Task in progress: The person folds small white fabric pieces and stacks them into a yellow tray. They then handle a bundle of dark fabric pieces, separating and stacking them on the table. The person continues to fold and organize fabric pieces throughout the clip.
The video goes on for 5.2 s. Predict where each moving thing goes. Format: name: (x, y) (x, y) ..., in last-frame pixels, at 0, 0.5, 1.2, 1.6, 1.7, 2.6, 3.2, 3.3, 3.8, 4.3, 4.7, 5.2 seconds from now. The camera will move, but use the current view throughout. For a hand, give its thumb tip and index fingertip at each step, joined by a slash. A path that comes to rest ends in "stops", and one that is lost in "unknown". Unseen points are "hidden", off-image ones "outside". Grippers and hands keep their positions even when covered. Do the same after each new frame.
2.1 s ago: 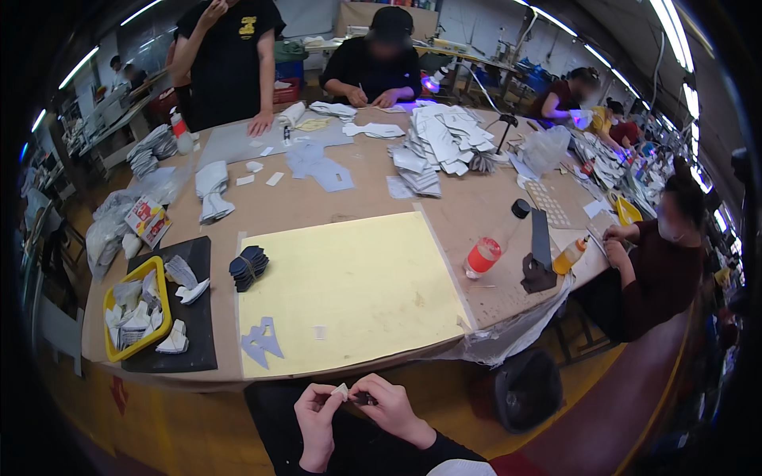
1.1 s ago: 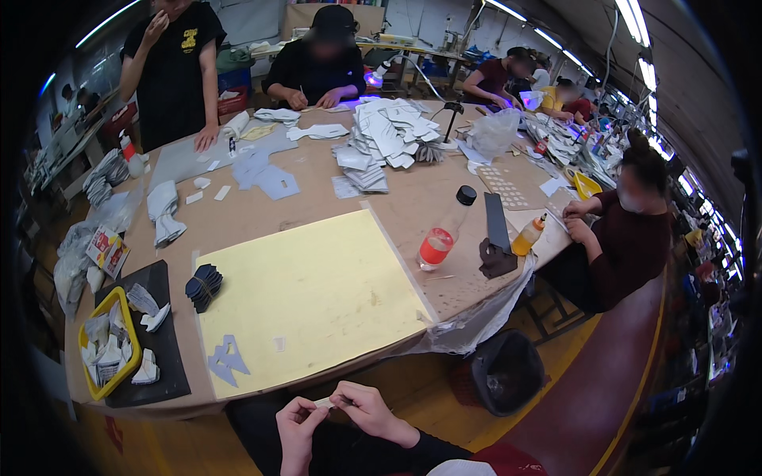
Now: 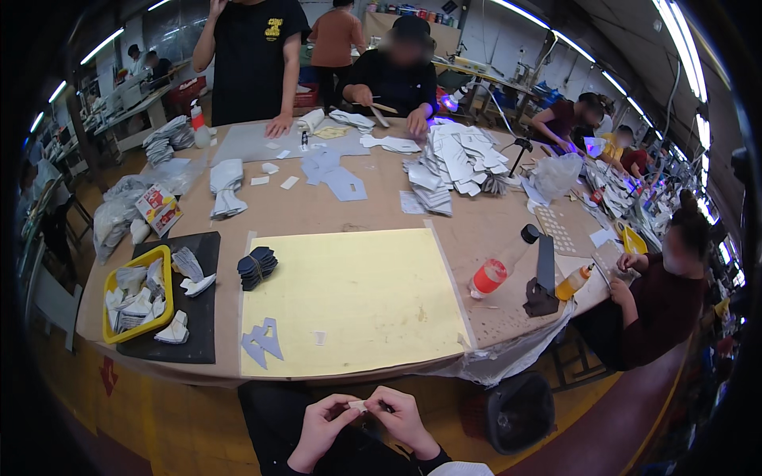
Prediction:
small white fabric piece: (357, 406) (350, 408) (353, 405) (353, 411) (352, 412) (366, 403) (365, 405) (363, 406) (343, 398) (344, 400) (342, 396) (341, 392)
left hand: (358, 407)/(360, 407) (351, 404)/(359, 408) (349, 404)/(352, 411) (347, 406)/(343, 415) (347, 408)/(343, 415) (365, 408)/(364, 405) (359, 415)/(352, 412) (356, 413)/(349, 412) (341, 404)/(336, 408) (344, 404)/(338, 411) (340, 402)/(337, 408) (338, 397)/(339, 402)
right hand: (367, 403)/(370, 406) (364, 410)/(363, 400) (362, 407)/(361, 407) (361, 411)/(361, 411) (362, 412)/(361, 412) (374, 405)/(374, 407) (369, 407)/(375, 416) (364, 408)/(368, 414) (362, 406)/(357, 389) (362, 405)/(353, 391) (369, 402)/(365, 390) (357, 409)/(353, 399)

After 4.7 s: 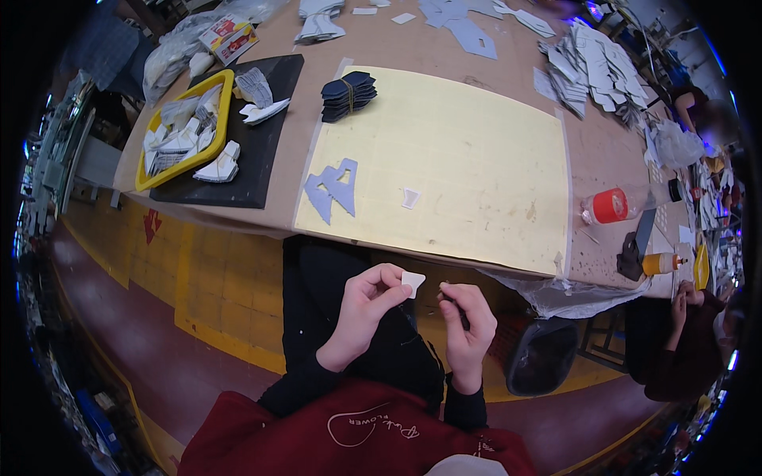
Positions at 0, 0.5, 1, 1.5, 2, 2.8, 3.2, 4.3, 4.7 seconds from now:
small white fabric piece: (412, 282) (413, 276) (420, 276) (422, 267) (401, 258) (412, 275) (413, 275) (416, 279) (395, 268)
dark thread snips: (454, 309) hidden hidden hidden hidden (442, 303) (440, 299) (439, 298) (482, 221)
left hand: (407, 288)/(400, 296) (408, 283)/(406, 289) (416, 287)/(414, 292) (420, 278)/(416, 265) (391, 260)/(383, 252) (404, 282)/(393, 267) (406, 282)/(394, 269) (410, 288)/(398, 275) (390, 276)/(383, 252)
right hand: (441, 299)/(443, 283) (422, 302)/(423, 289) (430, 298)/(431, 285) (432, 285)/(432, 271) (438, 283)/(443, 266) (427, 293)/(429, 285) (426, 289)/(428, 273) (425, 291)/(425, 274) (475, 220)/(476, 200)

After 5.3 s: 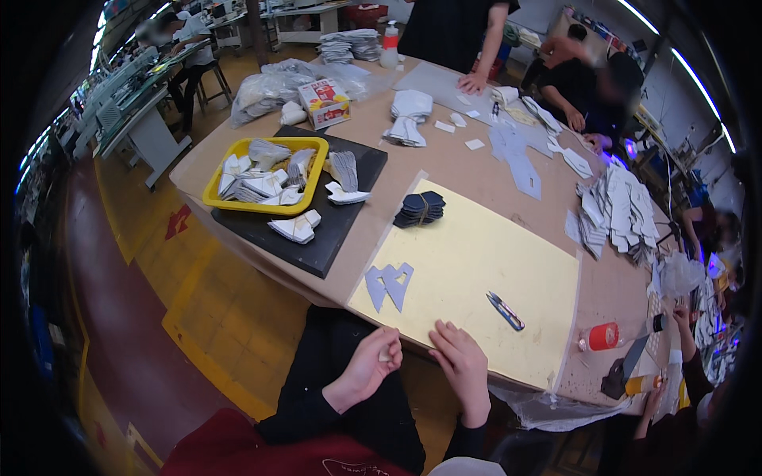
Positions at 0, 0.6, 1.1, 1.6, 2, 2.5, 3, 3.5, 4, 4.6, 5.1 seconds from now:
gray-white pointed pattern pieces: (388, 286) (388, 286) (388, 286) (404, 295) (369, 321) (397, 311) (413, 221) (531, 207) (415, 158) (340, 134) (349, 159)
red and white box lid: (324, 101) (324, 101) (324, 101) (324, 101) (324, 101) (324, 101) (319, 96) (320, 119) (344, 140) (350, 128) (355, 129)
left hand: (392, 332)/(392, 341) (400, 350)/(409, 358) (450, 395)/(466, 380) (417, 333)/(412, 289) (369, 320)/(378, 310) (386, 309)/(394, 305) (350, 123)/(346, 103) (352, 135)/(348, 116) (326, 134)/(331, 133) (333, 131)/(321, 132) (337, 132)/(330, 142)
right hand: (432, 352)/(437, 332) (399, 391)/(394, 375) (458, 368)/(446, 360) (513, 309)/(511, 303) (515, 312)/(514, 302) (394, 314)/(399, 296) (419, 241)/(418, 231) (514, 241)/(511, 236) (449, 165)/(447, 168) (353, 141)/(353, 145) (356, 161)/(362, 165)

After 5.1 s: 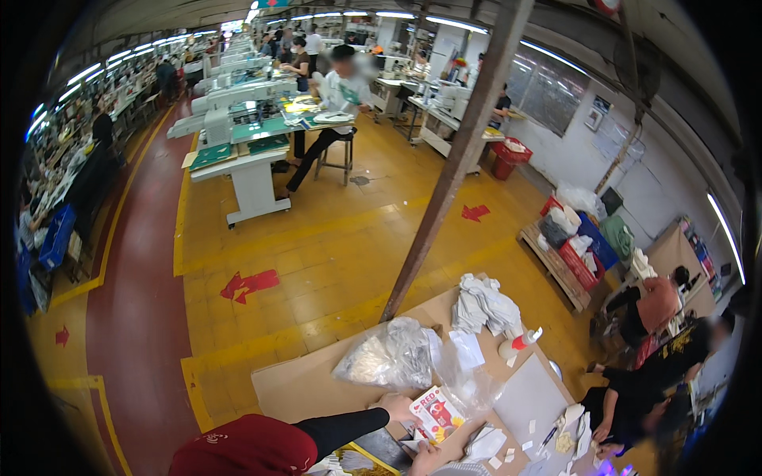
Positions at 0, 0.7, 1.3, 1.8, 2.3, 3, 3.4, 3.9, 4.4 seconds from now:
gray-white pointed pattern pieces: (416, 445) (437, 473) outside outside outside (390, 448) (251, 265) (212, 186) (363, 429)
red and white box lid: (437, 414) (461, 386) (460, 387) (460, 387) (460, 387) (460, 387) (461, 396) stops
left hand: (420, 424)/(411, 413) (448, 383)/(452, 387) (412, 416)/(418, 411) (415, 412)/(416, 410) (418, 404)/(419, 402) (370, 444)/(385, 428) (250, 270)/(254, 256) (203, 188)/(210, 182) (360, 427)/(366, 425)
right hand: (420, 442)/(422, 441) (434, 475)/(430, 473) outside outside outside (396, 444)/(405, 436) (433, 411)/(451, 398) (439, 423)/(459, 416) (434, 436)/(443, 433)

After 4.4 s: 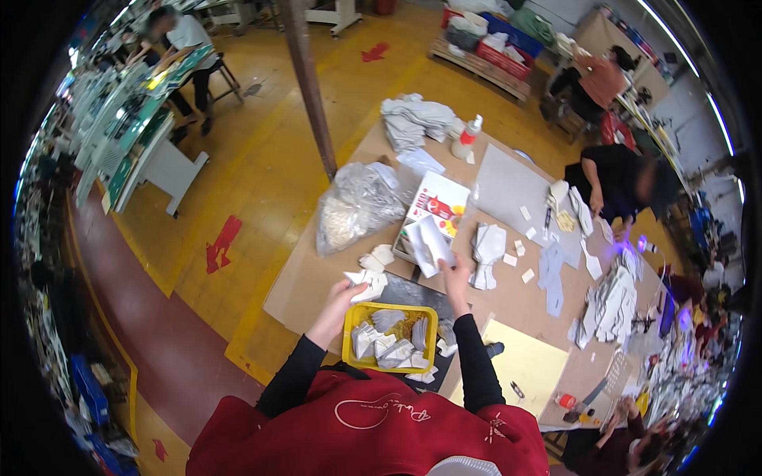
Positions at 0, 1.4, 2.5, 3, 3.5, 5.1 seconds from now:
gray-white pointed pattern pieces: (366, 283) (386, 280) (373, 274) (357, 280) (361, 287) (334, 298)
small box base: (411, 246) (411, 246) (431, 243) (434, 240) (433, 244) (421, 252)
folded white paper sheets: (429, 244) (406, 276) stops
left hand: (365, 285)/(370, 280) (384, 284)/(386, 276) (372, 275)/(374, 269) (353, 282)/(356, 275) (358, 287)/(359, 278) (315, 298)/(334, 292)
right hand: (441, 261)/(448, 254) (404, 288)/(400, 282) (450, 263)/(451, 263) (450, 265)/(449, 264) (444, 270)/(441, 269) (422, 263)/(422, 257)

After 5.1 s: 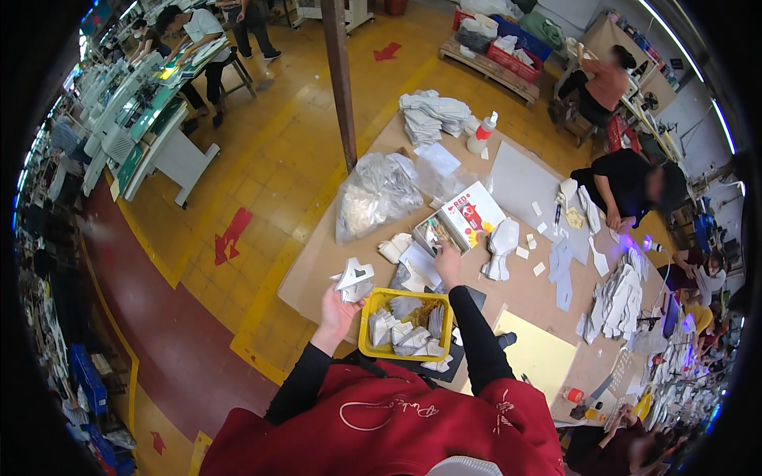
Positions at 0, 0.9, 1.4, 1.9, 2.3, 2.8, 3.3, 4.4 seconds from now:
gray-white pointed pattern pieces: (354, 280) (378, 273) (359, 274) (366, 272) (368, 273) (376, 283) (395, 268) (242, 190)
folded white paper sheets: (420, 263) (420, 263) (420, 259) (420, 252) (440, 237) stops
left hand: (335, 280)/(353, 274) (371, 268)/(377, 267) (358, 277)/(357, 267) (362, 274)/(362, 260) (364, 278)/(364, 263) (378, 280)/(380, 275) (397, 267)/(398, 267) (236, 193)/(244, 187)
right hand: (437, 249)/(436, 244) (408, 278)/(403, 274) (423, 280)/(458, 258) (443, 271)/(441, 263) (456, 250)/(464, 241) (394, 285)/(386, 273) (409, 277)/(411, 273) (501, 235)/(500, 231)

